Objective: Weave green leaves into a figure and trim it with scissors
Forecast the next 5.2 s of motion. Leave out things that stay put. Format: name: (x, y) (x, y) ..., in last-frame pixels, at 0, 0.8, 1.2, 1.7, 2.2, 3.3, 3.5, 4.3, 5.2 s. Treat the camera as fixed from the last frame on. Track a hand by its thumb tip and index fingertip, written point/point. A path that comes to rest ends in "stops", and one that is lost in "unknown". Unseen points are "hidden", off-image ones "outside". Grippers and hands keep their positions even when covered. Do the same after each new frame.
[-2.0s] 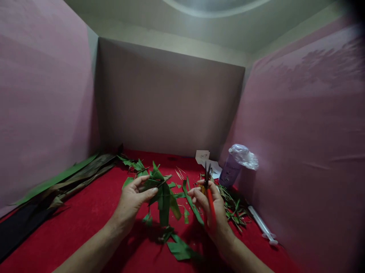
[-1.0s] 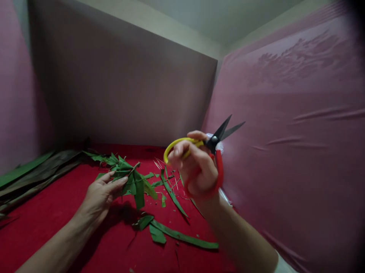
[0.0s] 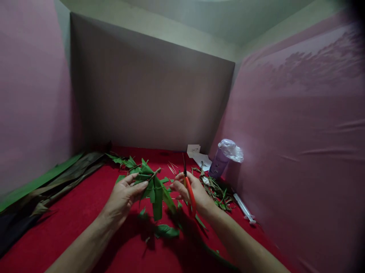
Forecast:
woven green leaf figure: (151, 184) (164, 186) (163, 187) (158, 187) (141, 175) (145, 182) stops
red and yellow scissors: (187, 183) (187, 183) (186, 184) (184, 185) (188, 200) (179, 213) stops
left hand: (150, 182)/(147, 175) (158, 190)/(159, 179) (160, 192)/(162, 186) (161, 195)/(162, 190) (144, 181)/(142, 179) (148, 185)/(148, 182) stops
right hand: (174, 182)/(179, 179) (173, 189)/(177, 178) (172, 192)/(177, 180) (170, 187)/(176, 180) (180, 210)/(179, 204) (172, 231)/(167, 220) (173, 230)/(171, 227) (172, 235)/(173, 231) (170, 235)/(176, 232)

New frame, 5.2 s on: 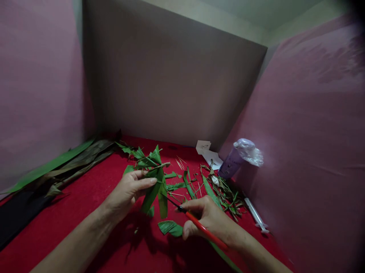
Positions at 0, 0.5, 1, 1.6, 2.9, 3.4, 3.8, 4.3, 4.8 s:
red and yellow scissors: (188, 215) (188, 215) (188, 215) (188, 215) (186, 218) (185, 217) (185, 218) (184, 218) (183, 223)
right hand: (179, 237)/(184, 233) (179, 235)/(184, 233) (180, 234)/(186, 232) (182, 232)/(187, 234) (178, 235)/(182, 234) (177, 231)/(180, 233) (180, 235)/(182, 238) (176, 235)/(187, 236) (174, 241)/(183, 241)

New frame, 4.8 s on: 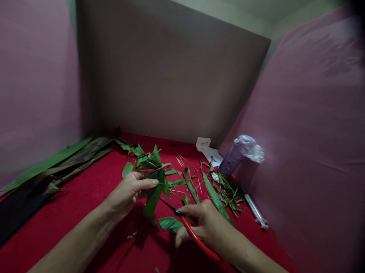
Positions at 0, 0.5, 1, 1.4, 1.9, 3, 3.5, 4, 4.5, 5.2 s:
woven green leaf figure: (157, 177) (149, 168) (149, 167) (150, 167) (156, 169) (158, 170) stops
red and yellow scissors: (184, 219) (192, 219) (179, 206) (178, 203) (181, 205) stops
left hand: (161, 181)/(162, 178) (154, 175)/(152, 174) (153, 171)/(151, 171) (154, 170)/(153, 174) (157, 173)/(155, 176) (158, 175)/(160, 179) (159, 176)/(160, 180) (160, 176)/(158, 182) (160, 177)/(158, 181) (158, 174)/(159, 178)
right hand: (175, 237)/(184, 237) (187, 242)/(188, 222) (168, 219)/(178, 217) (168, 219)/(174, 214) (172, 218)/(183, 219) (174, 220)/(181, 221) (174, 221)/(180, 221) (174, 222)/(178, 222) (179, 221)/(178, 223) (176, 221)/(180, 224)

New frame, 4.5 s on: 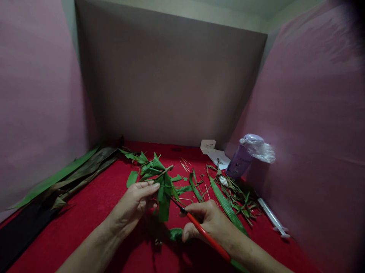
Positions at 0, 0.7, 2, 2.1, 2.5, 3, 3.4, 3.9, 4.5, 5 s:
left hand: (162, 186)/(161, 190) (161, 183)/(162, 186) (161, 185)/(160, 196) (161, 186)/(161, 197) (163, 186)/(161, 198) (163, 187)/(161, 196) (163, 187)/(161, 195) (163, 189)/(163, 191) (165, 188)/(163, 195) (164, 189)/(163, 195)
right hand: (185, 234)/(184, 236) (182, 234)/(187, 237) (187, 241)/(184, 232) (187, 241)/(184, 233) (185, 238)/(186, 237) (184, 238)/(187, 238) (187, 239)/(185, 234) (183, 236)/(190, 240) (183, 237)/(187, 237) (184, 237)/(189, 243)

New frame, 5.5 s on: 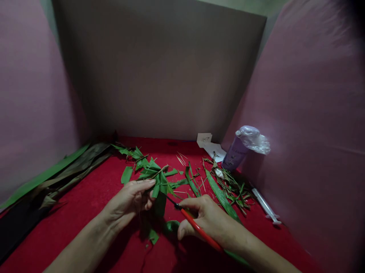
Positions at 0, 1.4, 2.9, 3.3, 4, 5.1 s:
woven green leaf figure: (157, 177) (160, 181) (147, 171) (150, 172) (153, 177) (157, 180)
left hand: (157, 183)/(156, 186) (160, 184)/(157, 197) (147, 176)/(150, 178) (149, 177)/(151, 180) (154, 181)/(153, 187) (157, 185)/(157, 190)
right hand: (177, 230)/(181, 229) (178, 230)/(181, 235) (171, 227)/(176, 220) (170, 231)/(180, 223) (174, 225)/(177, 224) (176, 233)/(188, 234)

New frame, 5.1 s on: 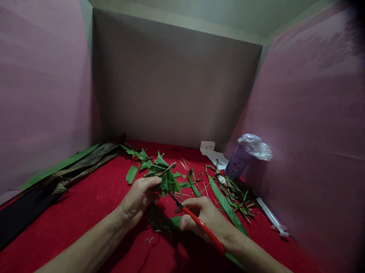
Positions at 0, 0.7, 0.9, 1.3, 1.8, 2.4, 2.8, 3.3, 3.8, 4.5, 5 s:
woven green leaf figure: (163, 175) (164, 176) (164, 176) (160, 172) (162, 170) (178, 189) (180, 207) (157, 182) (155, 179) (158, 180) (158, 181)
red and yellow scissors: (186, 210) (186, 210) (186, 210) (184, 217) (198, 174) (204, 171) (188, 189) (193, 176) (192, 193) (190, 195) (188, 196)
left hand: (163, 180)/(162, 185) (162, 180)/(162, 184) (162, 180)/(161, 185) (158, 176)/(158, 179) (163, 175)/(166, 181) (157, 169)/(156, 163) (176, 208)/(180, 198) (159, 175)/(155, 173) (156, 173)/(153, 168) (159, 175)/(156, 170) (160, 176)/(154, 174)
right hand: (179, 225)/(191, 228) (177, 225)/(195, 228) (178, 226)/(196, 226) (179, 241)/(187, 231) (185, 178)/(191, 170) (195, 182)/(195, 170) (185, 206)/(177, 190) (183, 185)/(185, 171) (187, 206)/(188, 199) (188, 206)/(181, 200) (182, 207)/(183, 202)

